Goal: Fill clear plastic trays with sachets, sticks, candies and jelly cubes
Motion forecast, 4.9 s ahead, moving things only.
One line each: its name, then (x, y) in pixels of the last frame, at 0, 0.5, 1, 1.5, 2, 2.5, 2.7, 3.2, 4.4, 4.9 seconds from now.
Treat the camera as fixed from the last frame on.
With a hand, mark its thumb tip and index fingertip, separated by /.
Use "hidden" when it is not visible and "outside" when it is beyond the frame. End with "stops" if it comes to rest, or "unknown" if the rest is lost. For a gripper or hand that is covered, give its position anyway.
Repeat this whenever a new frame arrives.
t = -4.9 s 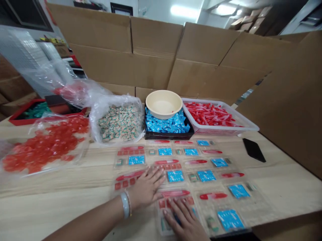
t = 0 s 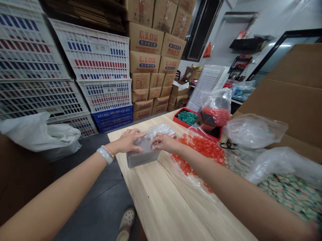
clear plastic blister tray: (145, 141) (149, 142) (207, 214) (196, 240) stops
clear plastic blister tray: hidden hidden hidden (143, 142) (169, 166) outside outside stops
clear plastic blister tray: hidden hidden hidden hidden hidden hidden (148, 145) (143, 141) outside outside
left hand: (143, 151)/(146, 135) (148, 150)/(148, 150) (143, 153)/(144, 142) (141, 151)/(144, 141) (139, 143)/(141, 145) (168, 185)/(169, 169) (143, 149)/(146, 137) (142, 150)/(146, 140) unknown
right hand: (153, 149)/(151, 145) (156, 150)/(153, 149) (200, 231)/(197, 223) (150, 148)/(151, 148) (168, 168)/(166, 163) outside/(210, 235) (159, 162)/(156, 157) (149, 148)/(149, 149) unknown

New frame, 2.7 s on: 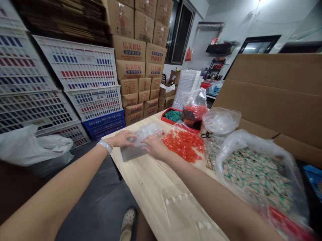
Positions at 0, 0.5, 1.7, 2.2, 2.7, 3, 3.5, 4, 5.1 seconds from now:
clear plastic blister tray: (180, 209) (180, 209) (180, 209) (180, 209) (183, 223) (193, 222) stops
clear plastic blister tray: (137, 139) (133, 138) outside outside outside outside outside outside outside
clear plastic blister tray: hidden hidden hidden (134, 134) (139, 158) (155, 190) (157, 193) (153, 181) (153, 181)
right hand: (147, 151)/(145, 149) (140, 143)/(139, 144) outside outside outside/(168, 218) outside outside (243, 235)/(232, 218) outside

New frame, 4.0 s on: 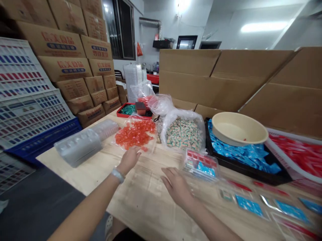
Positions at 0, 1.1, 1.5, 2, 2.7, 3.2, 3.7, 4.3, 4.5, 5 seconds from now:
red jelly cube: hidden (188, 199) (199, 207) (196, 189) (198, 186) stops
red jelly cube: hidden (182, 189) (192, 197) (191, 208) (196, 198) hidden hidden hidden hidden (198, 192)
handful of red jelly cubes: hidden hidden hidden hidden hidden hidden (132, 137) (144, 148) (150, 152) (189, 216)
left hand: (139, 154)/(142, 150) (188, 197)/(183, 194) (198, 204)/(192, 198) (193, 199)/(192, 202) (194, 227)/(200, 223) (147, 144)/(148, 138) (136, 135)/(135, 133) (145, 141)/(146, 144) (152, 146)/(153, 147) (198, 204)/(200, 212)
right hand: (163, 177)/(160, 171) (191, 204)/(184, 195) (203, 209)/(197, 204) (202, 193)/(195, 189) (199, 200)/(191, 197) (177, 177)/(173, 177) (151, 146)/(147, 145) (154, 152)/(157, 152) (160, 154)/(163, 155) (197, 211)/(198, 209)

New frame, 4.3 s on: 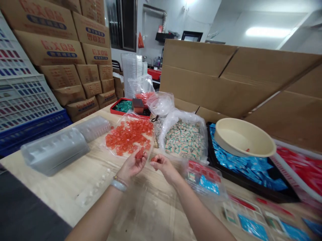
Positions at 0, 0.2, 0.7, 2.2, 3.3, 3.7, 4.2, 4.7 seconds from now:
red jelly cube: hidden hidden outside (201, 235) outside stops
handful of red jelly cubes: (139, 155) (146, 161) outside (194, 232) outside outside outside outside
left hand: (140, 147)/(142, 151) (149, 154)/(150, 155) outside (206, 240)/(202, 219) (203, 232)/(196, 235) outside outside outside
right hand: (151, 162)/(155, 162) (159, 167)/(161, 167) outside (196, 240)/(197, 240) (231, 239)/(221, 235) outside/(214, 229) outside outside

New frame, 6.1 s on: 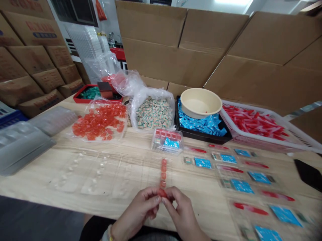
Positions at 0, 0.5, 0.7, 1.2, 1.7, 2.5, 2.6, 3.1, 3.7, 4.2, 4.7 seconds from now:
red jelly cube: (162, 193) (166, 206) (165, 195) (160, 191) stops
red jelly cube: hidden hidden hidden (145, 187) (141, 175) (140, 178) (140, 180) (130, 159) (129, 156) (130, 163) (127, 169)
left hand: (162, 196)/(164, 197) (168, 206)/(165, 214) (157, 196)/(154, 194) (147, 182)/(142, 183) (138, 174)/(142, 170) (136, 173)/(137, 177) (136, 175)/(136, 180) (124, 175)/(127, 173) (121, 151)/(124, 158) (123, 158)/(123, 166) (124, 166)/(123, 168)
right hand: (163, 198)/(162, 199) (167, 210)/(165, 211) (168, 197)/(164, 198) (166, 191)/(163, 188) (142, 172)/(142, 174) (139, 181)/(134, 176) (139, 184)/(134, 182) (129, 159)/(128, 160) (127, 156)/(126, 159) (128, 163)/(129, 167) (122, 171)/(125, 169)

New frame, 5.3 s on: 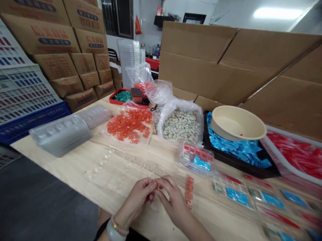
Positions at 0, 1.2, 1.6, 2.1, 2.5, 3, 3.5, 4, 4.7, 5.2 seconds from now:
red jelly cube: (156, 186) (152, 163) stops
red jelly cube: hidden hidden (141, 138) (149, 161) (155, 172) (150, 172) (152, 179) (152, 170) (149, 169) (149, 169)
red jelly cube: hidden hidden hidden hidden (144, 186) (144, 184) (143, 183) (143, 182) (150, 192) (149, 178)
left hand: (158, 182)/(157, 190) (131, 139)/(131, 141) (133, 140)/(134, 142) (149, 159)/(151, 164) (145, 179)/(144, 189) (147, 173)/(149, 175) (152, 178)/(151, 186) (145, 184)/(147, 178) (152, 190)/(152, 200) (145, 188)/(148, 192)
right hand: (158, 191)/(153, 186) (141, 142)/(137, 141) (140, 138)/(138, 138) (150, 162)/(151, 159) (155, 172)/(155, 174) (151, 175)/(150, 172) (153, 183)/(150, 182) (153, 171)/(150, 170) (151, 198)/(148, 193) (151, 177)/(149, 177)

